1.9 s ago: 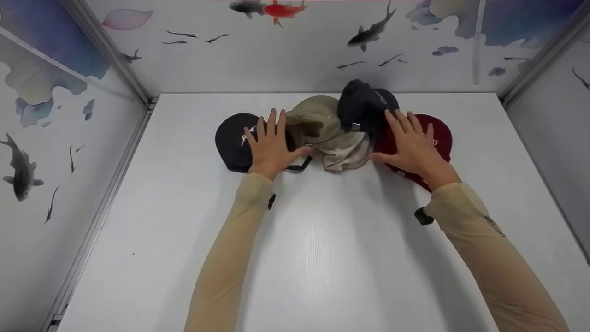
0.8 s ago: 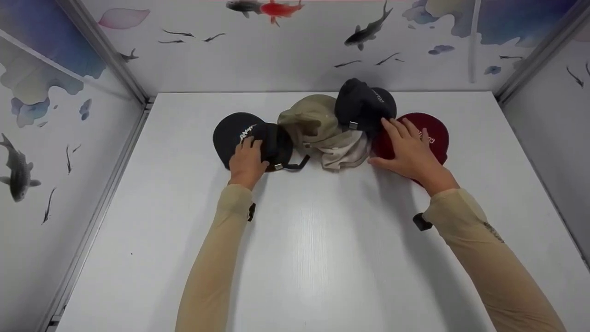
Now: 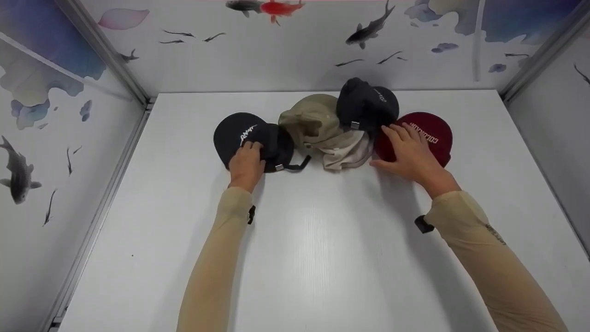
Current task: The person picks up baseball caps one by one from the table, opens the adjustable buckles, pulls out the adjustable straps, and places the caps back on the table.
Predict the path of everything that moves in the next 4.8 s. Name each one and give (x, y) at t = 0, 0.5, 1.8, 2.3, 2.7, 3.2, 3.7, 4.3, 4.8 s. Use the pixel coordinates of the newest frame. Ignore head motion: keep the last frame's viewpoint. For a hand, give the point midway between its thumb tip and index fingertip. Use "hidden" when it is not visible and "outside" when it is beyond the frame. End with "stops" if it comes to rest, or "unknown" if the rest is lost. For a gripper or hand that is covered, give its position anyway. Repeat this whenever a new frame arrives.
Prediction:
black baseball cap with white logo: (254, 143) (255, 145) (270, 159) (285, 163) (298, 166) (305, 169) (314, 170) (305, 171) (296, 168)
left hand: (267, 155) (260, 147) (259, 135) (273, 136) (289, 140) (295, 144) (308, 165) (322, 186) (308, 183)
right hand: (380, 147) (379, 148) (346, 152) (328, 161) (325, 180) (337, 179) (340, 173) (340, 173) (319, 186)

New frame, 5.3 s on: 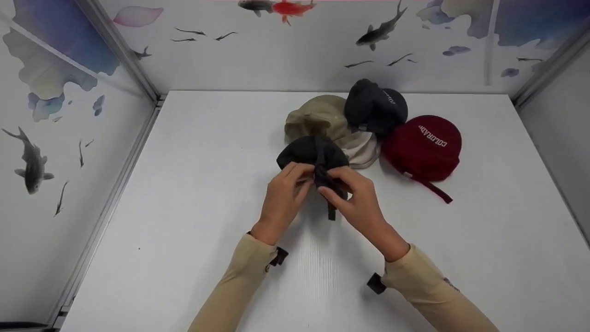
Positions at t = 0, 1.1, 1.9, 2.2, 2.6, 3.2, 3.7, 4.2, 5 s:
black baseball cap with white logo: (313, 160) (318, 164) (320, 162) (321, 162) (321, 161) (321, 162) (323, 162) stops
left hand: (319, 177) (324, 187) (326, 183) (325, 182) (327, 182) (327, 182) (328, 181) (334, 180) (337, 179)
right hand: (324, 185) (334, 190) (338, 185) (337, 185) (338, 184) (341, 184) (344, 186) (341, 185) (346, 181)

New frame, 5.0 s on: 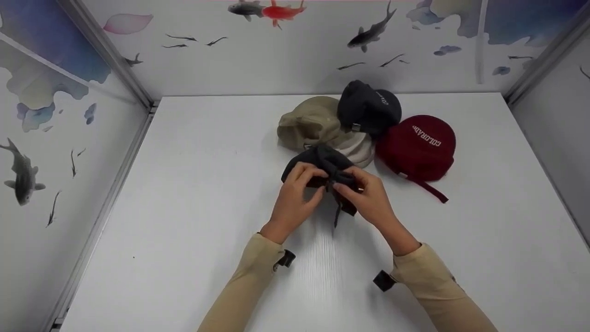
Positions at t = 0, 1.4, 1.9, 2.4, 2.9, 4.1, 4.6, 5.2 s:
left hand: (330, 182) (328, 180) (321, 179) (324, 181) (328, 181) (314, 177) (324, 181) (333, 186)

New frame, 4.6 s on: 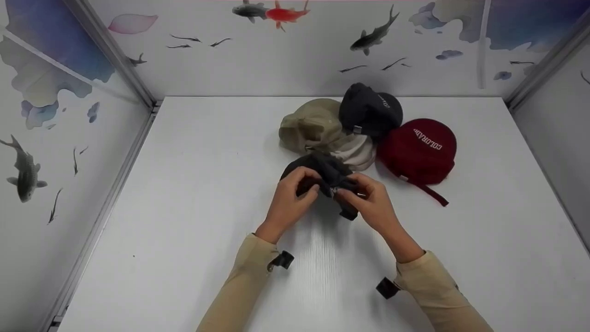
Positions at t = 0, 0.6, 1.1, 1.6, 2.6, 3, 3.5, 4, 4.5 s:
black baseball cap with white logo: (323, 174) (323, 174) (322, 174) (323, 176) (320, 186) (318, 196) (310, 199) (282, 194) (267, 182)
left hand: (325, 183) (334, 188) (331, 187) (316, 181) (321, 160) (327, 177) (313, 179) (283, 174) (268, 170)
right hand: (343, 188) (342, 188) (342, 188) (344, 189) (344, 195) (343, 202) (344, 200) (349, 199) (357, 195)

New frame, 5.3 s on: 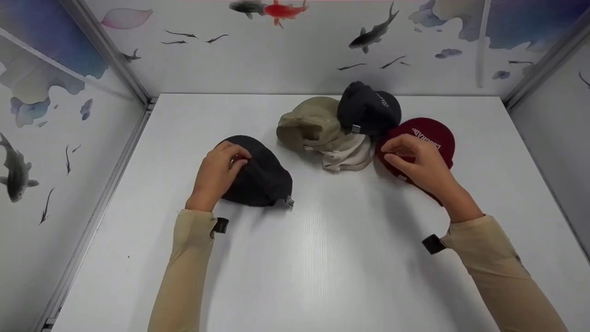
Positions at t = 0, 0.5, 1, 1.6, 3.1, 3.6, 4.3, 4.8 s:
black baseball cap with white logo: (252, 172) (244, 169) (240, 164) (236, 160) (230, 152) stops
left hand: (253, 161) (248, 157) (244, 153) (242, 148) (231, 145) (239, 144) (256, 148) (265, 151)
right hand: (387, 156) (399, 149) (408, 150) (413, 153) (414, 155) (414, 154) (414, 153) (422, 145)

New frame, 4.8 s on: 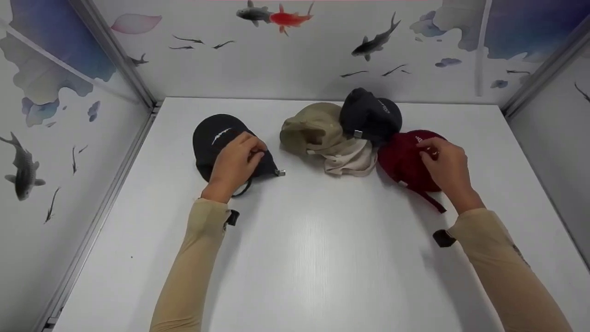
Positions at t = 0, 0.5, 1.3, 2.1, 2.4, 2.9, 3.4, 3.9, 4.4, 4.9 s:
dark red Colorado baseball cap: (414, 160) (414, 163) (409, 165) (385, 172) (378, 174) (372, 177) (368, 179) (365, 184) (363, 187) (360, 185)
left hand: (269, 154) (273, 155) (284, 154) (311, 156) (329, 164) (350, 181) (350, 188) (345, 185) (343, 181) (339, 176)
right hand: (423, 150) (429, 144) (433, 136) (404, 142) (396, 144) (384, 146) (378, 149) (373, 153) (372, 156) (377, 166)

